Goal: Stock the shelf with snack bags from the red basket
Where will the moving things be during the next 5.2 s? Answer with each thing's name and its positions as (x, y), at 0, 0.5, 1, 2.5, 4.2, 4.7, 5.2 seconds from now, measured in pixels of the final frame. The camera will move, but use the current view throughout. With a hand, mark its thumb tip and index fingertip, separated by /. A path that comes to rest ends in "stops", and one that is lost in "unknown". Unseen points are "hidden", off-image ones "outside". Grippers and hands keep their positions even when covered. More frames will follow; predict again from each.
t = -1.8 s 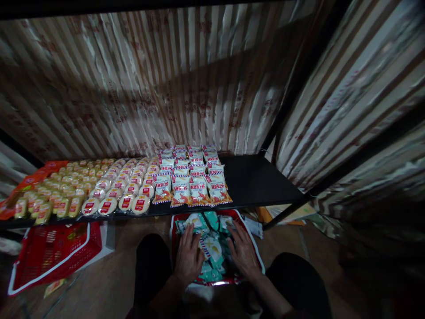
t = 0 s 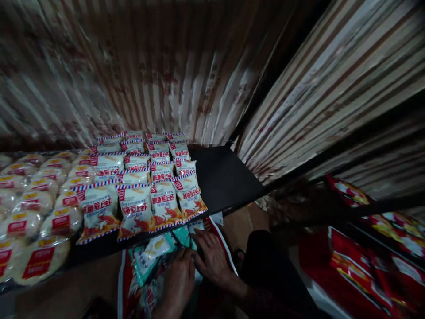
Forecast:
teal and white snack bag: (155, 253) (155, 253) (155, 253) (166, 251) (163, 267) (162, 273) (153, 280)
left hand: (187, 258)/(196, 251) (176, 264)/(185, 253) (160, 263)/(154, 237) (165, 269)/(162, 237) (149, 246)/(151, 250) (154, 245)/(153, 255) (159, 245)/(157, 254)
right hand: (195, 251)/(193, 236) (194, 245)/(191, 233) (183, 234)/(186, 222) (169, 251)/(171, 236) (175, 249)/(172, 248) (176, 244)/(175, 239) (155, 271)/(156, 264)

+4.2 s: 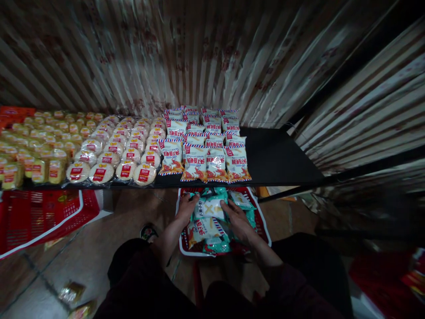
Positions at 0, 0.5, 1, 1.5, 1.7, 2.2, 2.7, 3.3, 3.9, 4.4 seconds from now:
teal and white snack bag: (211, 208) (210, 211) (203, 211) (212, 209) (212, 213) (218, 211) (219, 211) (223, 213) (224, 216) (217, 204)
left hand: (200, 193)/(199, 198) (202, 195)/(200, 202) (208, 195)/(203, 202) (204, 198)/(204, 202) (203, 196)/(202, 202) (209, 193)/(206, 199) (212, 196)/(208, 199) (211, 193)/(207, 203) (216, 202)/(211, 199) (214, 196)/(210, 199)
right hand: (222, 199)/(217, 200) (223, 196)/(220, 196) (207, 207)/(205, 206) (214, 201)/(213, 206) (214, 201)/(211, 205) (218, 197)/(217, 200) (221, 195)/(218, 201) (223, 194)/(218, 200) (226, 196)/(221, 201) (221, 193)/(216, 199)

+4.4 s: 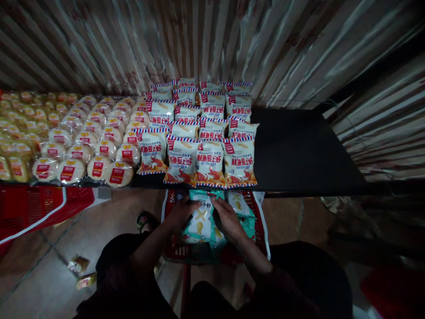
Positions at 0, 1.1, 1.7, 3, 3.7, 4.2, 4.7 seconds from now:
teal and white snack bag: (201, 218) (230, 229) (296, 146) (284, 111) (284, 107) (278, 97) (272, 98)
left hand: (204, 201)/(201, 201) (223, 207)/(220, 202) (295, 144)/(263, 126) (284, 133)/(283, 116) (291, 128)/(284, 113) (287, 122)/(275, 110) unknown
right hand: (213, 197)/(208, 202) (238, 198)/(232, 191) (304, 129)/(282, 138) (290, 107)/(288, 107) (289, 112)/(289, 109) (280, 100)/(278, 98) (276, 102)/(274, 101)

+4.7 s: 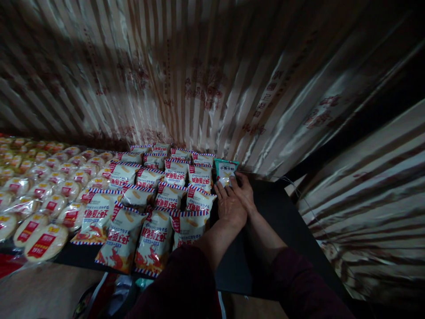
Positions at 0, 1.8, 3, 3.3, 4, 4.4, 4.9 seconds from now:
right hand: (231, 177)/(233, 174) (155, 306)/(159, 273) outside/(149, 294) outside/(154, 290) outside/(142, 312) outside/(135, 317) outside/(136, 299)

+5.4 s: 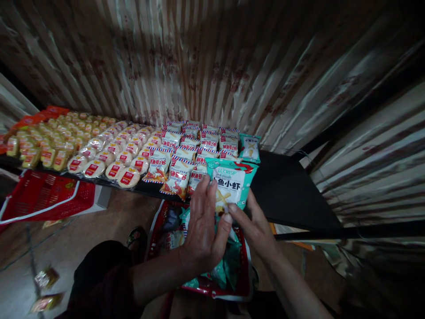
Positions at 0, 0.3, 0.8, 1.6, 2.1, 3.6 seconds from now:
teal and white snack bag: (228, 188) (221, 184) (214, 181) (210, 177) (214, 175) (265, 159)
left hand: (226, 218)/(219, 185) (229, 210)/(208, 175) (228, 197)/(215, 174) (213, 187)/(213, 183) (211, 191)/(208, 175) (278, 171)/(269, 157)
right hand: (229, 202)/(230, 178) (238, 196)/(232, 173) (238, 192)/(229, 167) (217, 204)/(221, 176) (216, 203)/(224, 174) (278, 169)/(277, 165)

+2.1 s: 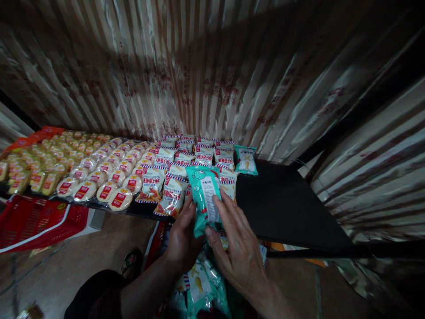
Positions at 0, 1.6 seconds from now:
teal and white snack bag: (206, 198) (260, 175)
left hand: (203, 217)/(200, 197) (274, 188)/(264, 172)
right hand: (209, 230)/(215, 198) (273, 185)/(272, 180)

